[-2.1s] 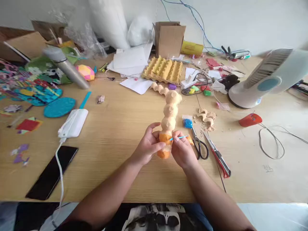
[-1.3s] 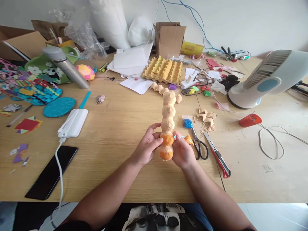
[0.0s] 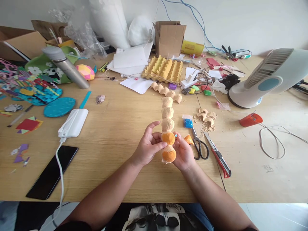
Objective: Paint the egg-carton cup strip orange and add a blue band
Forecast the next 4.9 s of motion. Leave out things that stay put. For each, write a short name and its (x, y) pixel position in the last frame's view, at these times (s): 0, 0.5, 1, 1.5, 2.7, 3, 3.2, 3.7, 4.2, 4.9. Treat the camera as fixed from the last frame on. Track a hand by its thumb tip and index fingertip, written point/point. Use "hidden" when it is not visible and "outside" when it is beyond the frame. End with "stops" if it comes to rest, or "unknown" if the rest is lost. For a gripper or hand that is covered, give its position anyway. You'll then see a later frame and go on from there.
left hand: (168, 142)/(160, 123) (165, 140)/(161, 123) (165, 139)/(160, 123) (167, 142)/(160, 127) (167, 140)/(158, 129) (167, 139)/(157, 129) (166, 138)/(157, 128) (165, 137)/(162, 126) (159, 131)/(161, 123) (160, 133)/(164, 125)
right hand: (177, 134)/(176, 136) (178, 135)/(176, 138) (178, 133)/(177, 136) (176, 134)/(177, 137) (178, 133)/(177, 136) (178, 133)/(177, 136) (178, 133)/(177, 136) (178, 134)/(177, 136) (173, 136)/(174, 139) (168, 139)/(171, 141)

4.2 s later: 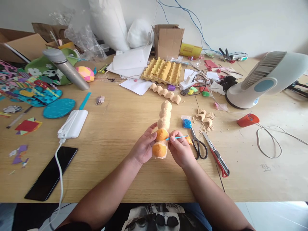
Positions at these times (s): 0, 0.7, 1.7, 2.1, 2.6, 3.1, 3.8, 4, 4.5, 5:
left hand: (159, 131)/(160, 124) (159, 133)/(163, 126) (161, 134)/(157, 124) (162, 134)/(158, 125) (161, 134)/(158, 124) (165, 139)/(157, 123) (162, 138)/(160, 128) (161, 137)/(159, 127) (159, 131)/(162, 126) (161, 133)/(161, 125)

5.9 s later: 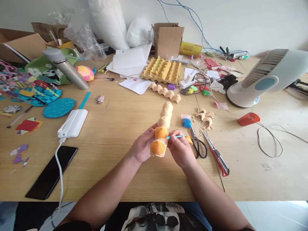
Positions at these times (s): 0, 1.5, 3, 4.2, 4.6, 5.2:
thin blue craft tool: (177, 137) (177, 140) (179, 143) (179, 142) (178, 142) hidden
left hand: (157, 129)/(163, 124) (158, 133)/(161, 125) (158, 132)/(161, 125) (159, 133)/(160, 124) (159, 132)/(160, 124) (161, 136)/(163, 121)
right hand: (172, 135)/(173, 138) (171, 137)/(167, 139) (167, 140)/(167, 142) (166, 140)/(166, 141) (161, 142)/(165, 142) (172, 133)/(164, 135)

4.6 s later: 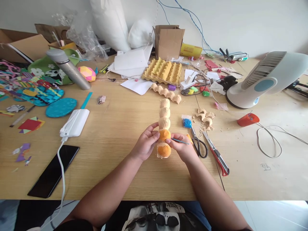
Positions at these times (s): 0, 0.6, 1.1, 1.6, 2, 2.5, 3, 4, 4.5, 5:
left hand: (160, 132)/(161, 124) (162, 135)/(164, 121) (164, 141)/(164, 122) (164, 141)/(164, 123) (162, 140)/(165, 124) (161, 137)/(164, 127) (163, 137)/(165, 129) (159, 130)/(163, 126) (162, 132)/(162, 128) (163, 134)/(165, 124)
right hand: (162, 142)/(166, 142) (172, 132)/(164, 134) (172, 133)/(166, 137) (173, 134)/(168, 140) (169, 139)/(168, 138) (167, 138)/(164, 139) (166, 138)/(164, 139) (170, 133)/(164, 136) (168, 134)/(164, 136) (170, 131)/(166, 132)

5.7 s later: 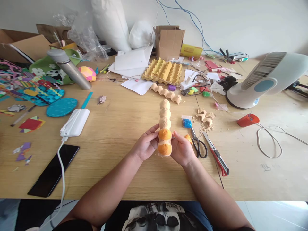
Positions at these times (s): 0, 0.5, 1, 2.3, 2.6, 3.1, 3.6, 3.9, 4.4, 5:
partly orange egg-carton strip: (165, 127) (164, 126) (164, 126) (169, 122) (168, 123) (169, 123) (167, 123) (159, 130) (157, 131) (163, 135)
thin blue craft tool: hidden hidden hidden hidden hidden hidden hidden (179, 142) (182, 140) (185, 140)
small bag of orange clay: (188, 138) (188, 138) (188, 138) (188, 138) (188, 138) (188, 138) (188, 138) (188, 138) (179, 143) (181, 140)
left hand: (160, 130)/(163, 124) (159, 130)/(163, 124) (161, 131)/(163, 123) (164, 138)/(165, 122) (164, 139)/(163, 122) (163, 137)/(164, 123) (157, 128)/(161, 123) (155, 124)/(158, 131) (155, 124)/(158, 127) (163, 130)/(163, 133)
right hand: (173, 130)/(168, 134) (171, 132)/(166, 135) (171, 133)/(166, 134) (174, 130)/(170, 132) (173, 131)/(169, 132) (173, 130)/(170, 132) (172, 133)/(167, 134) (167, 137)/(164, 141) (181, 125)/(171, 132) (180, 145)/(178, 138)

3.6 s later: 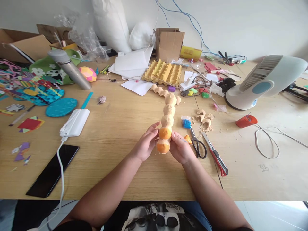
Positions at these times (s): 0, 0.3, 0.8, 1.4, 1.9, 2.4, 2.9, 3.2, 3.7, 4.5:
partly orange egg-carton strip: (167, 124) (159, 130) (157, 131) (163, 136) (161, 137) stops
thin blue craft tool: hidden (179, 142) (182, 141) (184, 140) (186, 140) (187, 140) (187, 145) (186, 147) (187, 147) hidden
small bag of orange clay: (188, 139) (188, 139) (179, 143) (181, 140) (181, 138) (181, 137) (177, 142) (175, 145) (176, 146) (178, 148)
left hand: (157, 129)/(161, 123) (155, 125)/(158, 131) (155, 124)/(158, 128) (163, 131)/(163, 133) (153, 134)/(154, 135) (158, 133)/(160, 132) (168, 141)/(169, 136) (167, 140)/(168, 141) (166, 141)/(169, 144) (168, 143)/(167, 144)
right hand: (172, 133)/(167, 134) (167, 138)/(164, 142) (181, 125)/(171, 132) (180, 145)/(178, 139) (176, 138)/(176, 132) (176, 137)/(175, 131) (172, 142)/(172, 135) (169, 150)/(168, 137) (170, 150)/(168, 139) (175, 152)/(169, 140)

